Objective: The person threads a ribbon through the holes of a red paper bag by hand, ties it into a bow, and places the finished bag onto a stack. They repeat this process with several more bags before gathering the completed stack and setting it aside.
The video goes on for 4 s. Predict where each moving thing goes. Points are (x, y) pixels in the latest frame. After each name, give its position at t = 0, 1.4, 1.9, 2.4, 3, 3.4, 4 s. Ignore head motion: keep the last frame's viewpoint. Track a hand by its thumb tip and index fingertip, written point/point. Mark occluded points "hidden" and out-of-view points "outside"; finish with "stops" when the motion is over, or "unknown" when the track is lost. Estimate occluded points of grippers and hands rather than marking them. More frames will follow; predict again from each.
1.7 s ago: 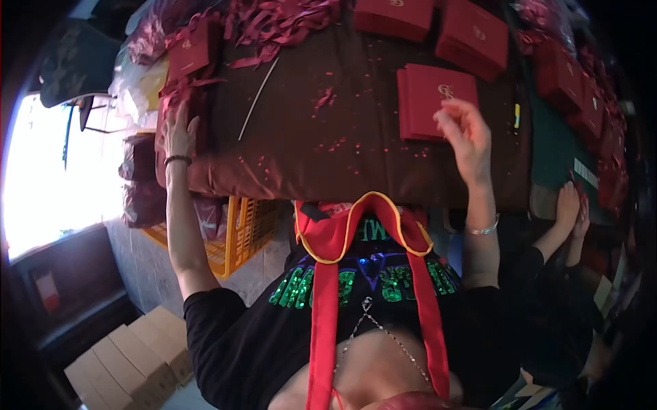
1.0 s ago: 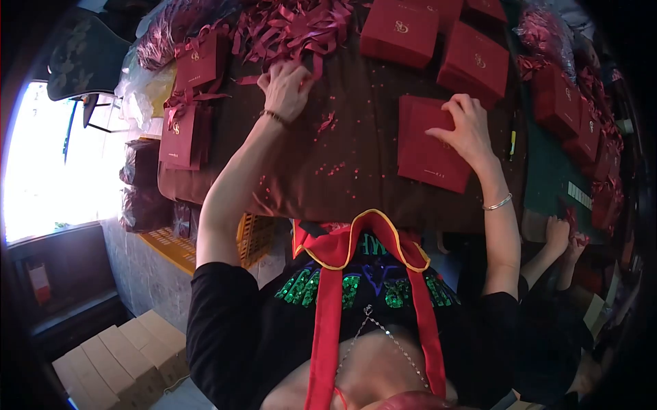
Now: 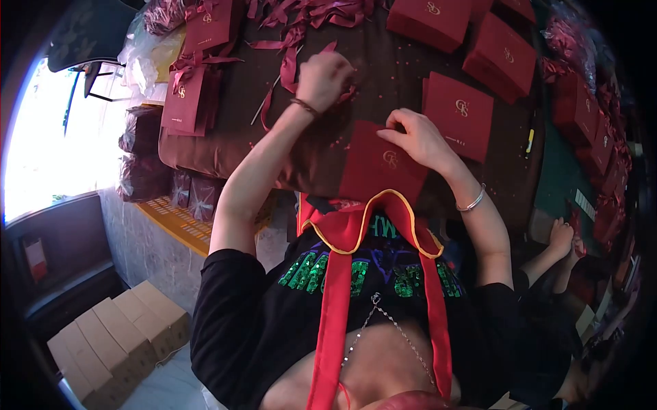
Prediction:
red paper bag with gold logo: (386, 164) (383, 174) (380, 179) (379, 181) (369, 185) (362, 186) (363, 187)
red satin ribbon: (273, 98) (301, 155) (300, 158) (302, 160) (315, 183) (307, 188) (308, 196)
left hand: (347, 69)/(345, 67) (364, 157)/(362, 150) (363, 155)/(360, 153) (368, 156)/(364, 153) (362, 137)/(360, 136) (359, 159)/(360, 165) (361, 162)/(366, 167)
right hand: (381, 136)/(394, 133) (382, 148)/(382, 140) (379, 155)/(375, 143) (380, 156)/(376, 145) (376, 164)/(378, 152) (368, 174)/(370, 160) (368, 172)/(369, 160)

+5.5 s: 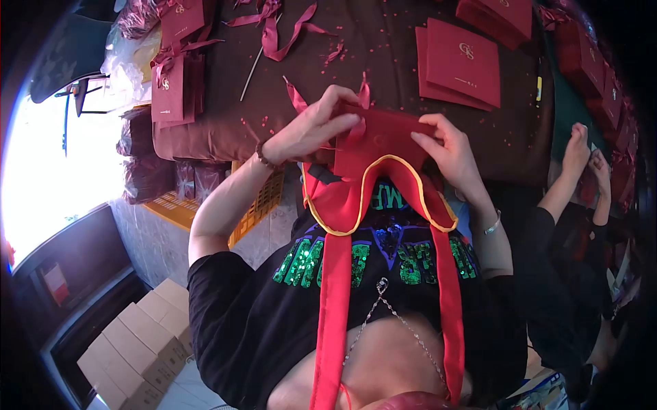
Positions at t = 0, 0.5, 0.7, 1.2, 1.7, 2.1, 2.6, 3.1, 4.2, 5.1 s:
red paper bag with gold logo: (380, 141) (378, 131) (379, 130) (368, 128) (378, 132) (388, 134) (389, 134) (379, 143) (358, 147) (342, 156)
red satin ribbon: (344, 133) (302, 116) (288, 115) (328, 123) (353, 102) (328, 114) (333, 134) (375, 126) (352, 171) (358, 93)
left hand: (352, 127)/(355, 110) (250, 145)/(258, 116) (230, 139)/(232, 120) (281, 91)/(288, 77) (388, 123)/(384, 114) (389, 117)/(380, 116) (395, 124)/(382, 129) (382, 134)/(372, 113) (383, 116)/(376, 116) (325, 28)/(333, 26)
right hand: (417, 137)/(418, 124) (413, 120)/(415, 107) (414, 119)/(416, 107) (403, 115)/(404, 102) (403, 116)/(404, 102) (403, 118)/(406, 104) (403, 125)/(403, 112) (396, 138)/(392, 124) (392, 134)/(390, 124) (378, 143)/(377, 133)

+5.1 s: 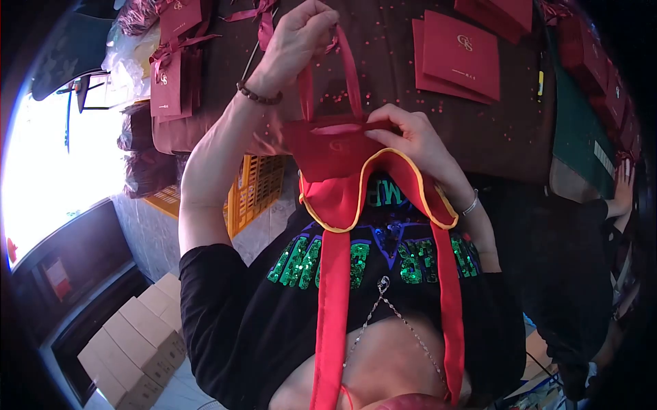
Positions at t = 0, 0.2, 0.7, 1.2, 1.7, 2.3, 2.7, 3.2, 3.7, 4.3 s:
red paper bag with gold logo: (335, 148) (334, 145) (355, 108) (351, 121) (344, 132) (346, 131) (355, 128) (358, 128) (361, 127) (363, 130)
red satin ribbon: (347, 82) (319, 56) stops
red satin ribbon: (267, 26) (267, 26) (267, 26) (267, 26) (262, 18) (255, 28) (247, 42) (262, 67) (278, 72) (281, 72)
left hand: (318, 20)/(327, 19) (303, 13)/(311, 5) (318, 56)/(331, 52) (327, 104)/(321, 77) (287, 35)/(279, 27) (294, 47)/(284, 38) (227, 16)/(225, 13) (325, 102)/(323, 90) (341, 103)/(342, 98) (343, 106)/(344, 100)
right hand: (372, 135)/(371, 124) (376, 126)/(374, 117) (394, 68)/(390, 64) (356, 84)/(350, 62) (360, 106)/(360, 92) (360, 105)/(366, 92) (366, 104)/(367, 92) (360, 104)/(365, 90) (365, 102)/(362, 87) (365, 106)/(358, 88)

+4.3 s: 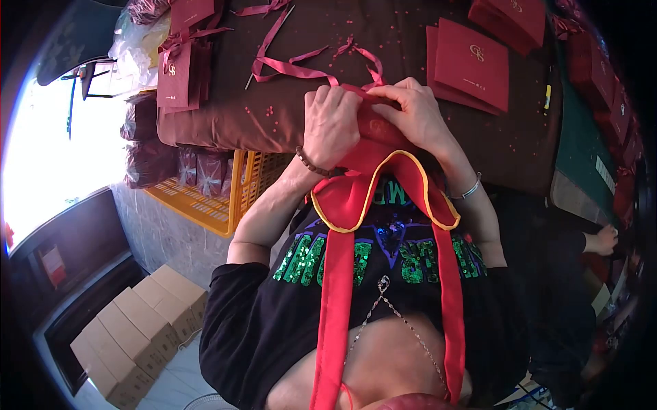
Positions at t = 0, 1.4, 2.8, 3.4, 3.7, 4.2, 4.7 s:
red paper bag with gold logo: (374, 133) (354, 143) (378, 131) (391, 128) (392, 130) (393, 128) (371, 121)
red satin ribbon: (296, 70) (331, 126) (288, 105) (329, 119) (327, 120) (332, 121) (332, 123)
left hand: (356, 107)/(357, 102) (362, 66)/(362, 69) (207, 116)/(210, 106) (393, 120)/(393, 113) (396, 121)/(396, 113) (396, 126)/(395, 122) (397, 125)/(397, 109)
right hand: (377, 109)/(371, 91) (363, 126)/(359, 115) (415, 125)/(417, 114) (408, 125)/(411, 113) (409, 125)/(412, 111) (408, 125)/(409, 113) (408, 129)/(406, 121)

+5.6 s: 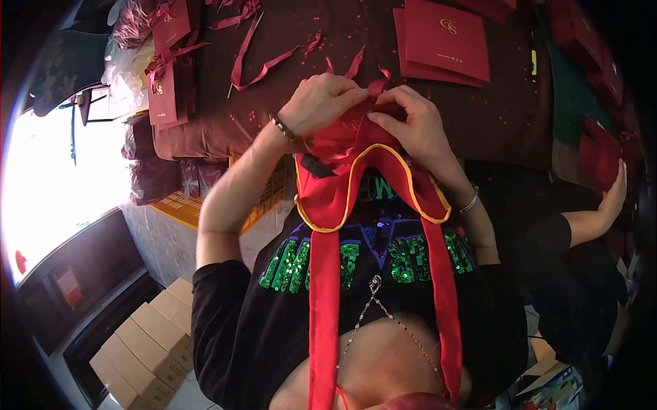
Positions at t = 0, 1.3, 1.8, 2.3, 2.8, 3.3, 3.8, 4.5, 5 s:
red paper bag with gold logo: (347, 131) (335, 129) (338, 105) (314, 112) (151, 99) (153, 98) (155, 91) stops
red paper bag with gold logo: (446, 37) (446, 37) (446, 37) (446, 37) (446, 37) (446, 37) (446, 37) (440, 42) (355, 82)
red satin ribbon: (339, 154) (347, 63) (148, 69) (148, 69) (148, 69) (148, 69) (148, 69) (148, 69) hidden
red satin ribbon: (240, 84) (240, 84) (240, 84) (240, 84) (240, 84) (240, 84) (268, 72) (262, 72) (325, 65)
left hand: (365, 91)/(358, 94) (324, 6)/(322, 8) (308, 69)/(314, 59) (293, 101)/(301, 77) (135, 112)/(127, 92) (178, 70)/(165, 62) (259, 13)/(251, 17) (256, 20)/(259, 20) (316, 69)/(316, 62)
right hand: (376, 117)/(382, 104) (366, 121)/(365, 101) (370, 96)/(376, 69) (363, 87)/(372, 78) (353, 87)/(350, 74) (359, 98)/(356, 89) (432, 29)/(431, 9) (439, 20)/(450, 8) (354, 53)/(353, 40)

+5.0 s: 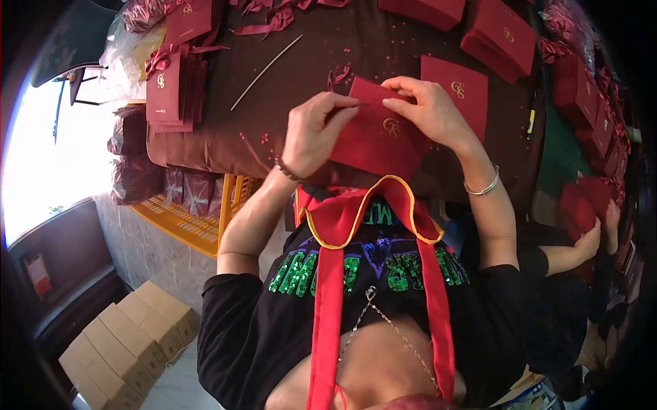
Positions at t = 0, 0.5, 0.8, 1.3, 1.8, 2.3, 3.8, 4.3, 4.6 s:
red paper bag with gold logo: (384, 130) (383, 139) (385, 150) (377, 162) (360, 169) (355, 175) (374, 163) stops
red satin ribbon: (354, 105) (306, 140) (310, 137) (315, 125) (325, 154) (324, 161) (341, 150) (337, 149) (327, 143)
left hand: (352, 111)/(352, 104) (365, 112)/(360, 110) (369, 124)/(366, 124) (367, 136)/(366, 132) (354, 126)/(356, 129) (353, 148)/(348, 152) (345, 106)/(341, 102) (345, 92)/(325, 89) (307, 76)/(306, 73)
right hand: (388, 102)/(386, 86) (388, 117)/(384, 100) (388, 127)/(381, 110) (382, 139)/(374, 123) (371, 151)/(375, 138) (367, 161)/(368, 147) (411, 164)/(416, 149) (406, 161)/(408, 147) (408, 154)/(411, 143)

